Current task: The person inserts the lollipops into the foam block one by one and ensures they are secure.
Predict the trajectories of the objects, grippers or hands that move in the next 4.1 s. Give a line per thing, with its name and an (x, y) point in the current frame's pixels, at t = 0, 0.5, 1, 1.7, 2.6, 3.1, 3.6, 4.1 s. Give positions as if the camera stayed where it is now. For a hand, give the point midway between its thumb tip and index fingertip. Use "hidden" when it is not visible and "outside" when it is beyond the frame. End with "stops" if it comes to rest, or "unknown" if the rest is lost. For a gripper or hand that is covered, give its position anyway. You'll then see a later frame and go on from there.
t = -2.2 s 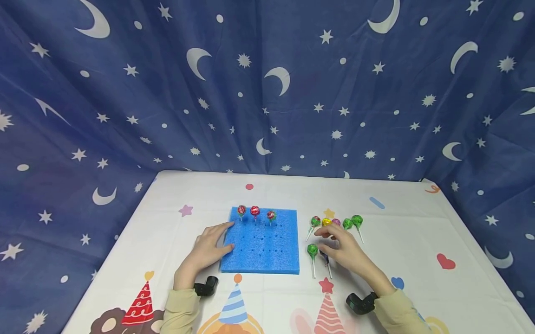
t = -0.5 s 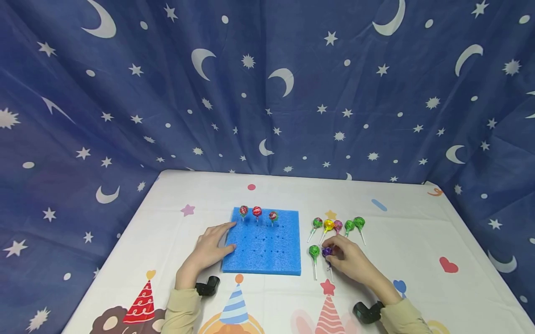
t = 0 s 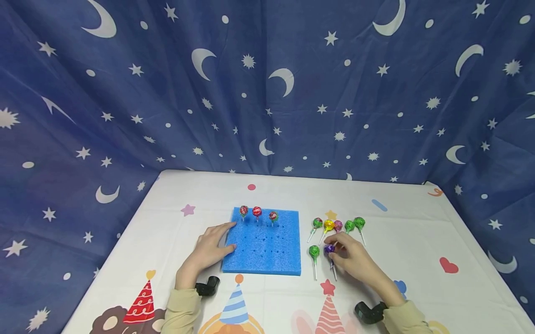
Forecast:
purple lollipop: (329, 250) (328, 245) (319, 238) (301, 230) (276, 229) (265, 227) (256, 223) (250, 223)
right hand: (326, 249) (326, 245) (316, 238) (299, 231) (273, 230) (262, 228) (253, 225) (248, 226)

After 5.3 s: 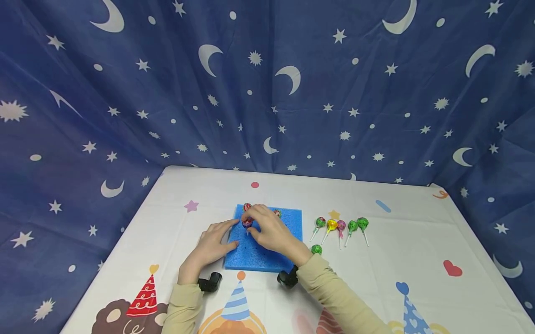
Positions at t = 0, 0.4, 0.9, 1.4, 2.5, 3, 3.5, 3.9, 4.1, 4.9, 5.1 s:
right hand: (244, 225) (243, 227) (244, 226) (250, 227) (293, 249) (309, 245) (313, 247) stops

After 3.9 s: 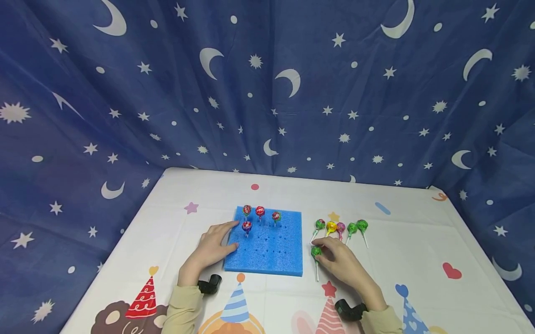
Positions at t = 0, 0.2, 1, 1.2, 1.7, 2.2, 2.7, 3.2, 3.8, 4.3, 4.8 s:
green lollipop: (316, 251) (316, 251) (316, 252) (317, 251) (317, 251) (317, 251) (315, 248) (303, 240) (283, 231) (272, 228) (266, 226)
right hand: (313, 251) (313, 251) (312, 252) (312, 251) (312, 252) (311, 252) (310, 250) (298, 242) (278, 234) (267, 230) (262, 227)

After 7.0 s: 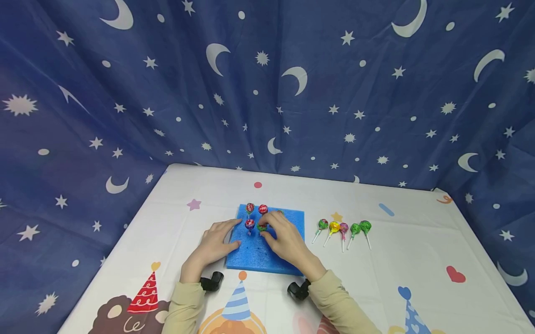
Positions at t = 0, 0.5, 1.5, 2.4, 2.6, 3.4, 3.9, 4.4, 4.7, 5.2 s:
right hand: (260, 229) (263, 230) (307, 218) (359, 215) (362, 217) (363, 224) (364, 225) (365, 226) (366, 223) (356, 218)

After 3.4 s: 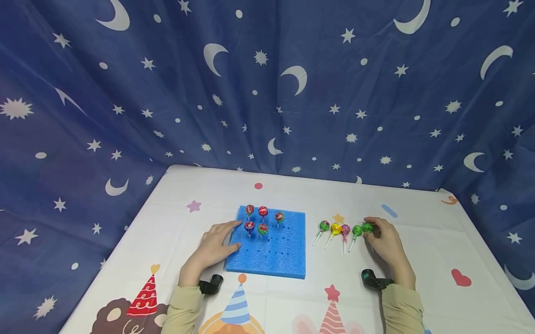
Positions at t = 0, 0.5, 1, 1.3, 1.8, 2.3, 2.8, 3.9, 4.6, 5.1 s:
green lollipop: (368, 228) (369, 229) (370, 230) (371, 227) (361, 222) (342, 221) (326, 224) (294, 230) (284, 229) (282, 229)
right hand: (365, 226) (366, 227) (367, 227) (368, 225) (358, 220) (339, 221) (325, 224) (290, 231) (281, 230) (278, 232)

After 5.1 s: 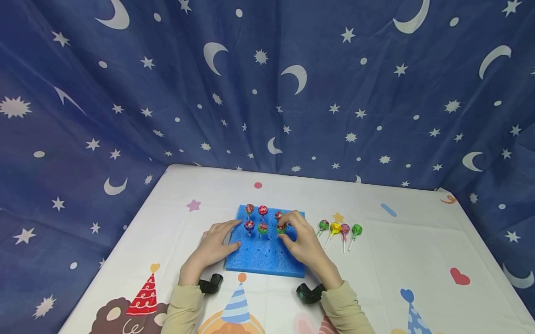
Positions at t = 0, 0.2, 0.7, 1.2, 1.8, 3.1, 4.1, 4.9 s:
right hand: (278, 231) (276, 231) (278, 233) (278, 233) (286, 231) (338, 222) (356, 226) (355, 229)

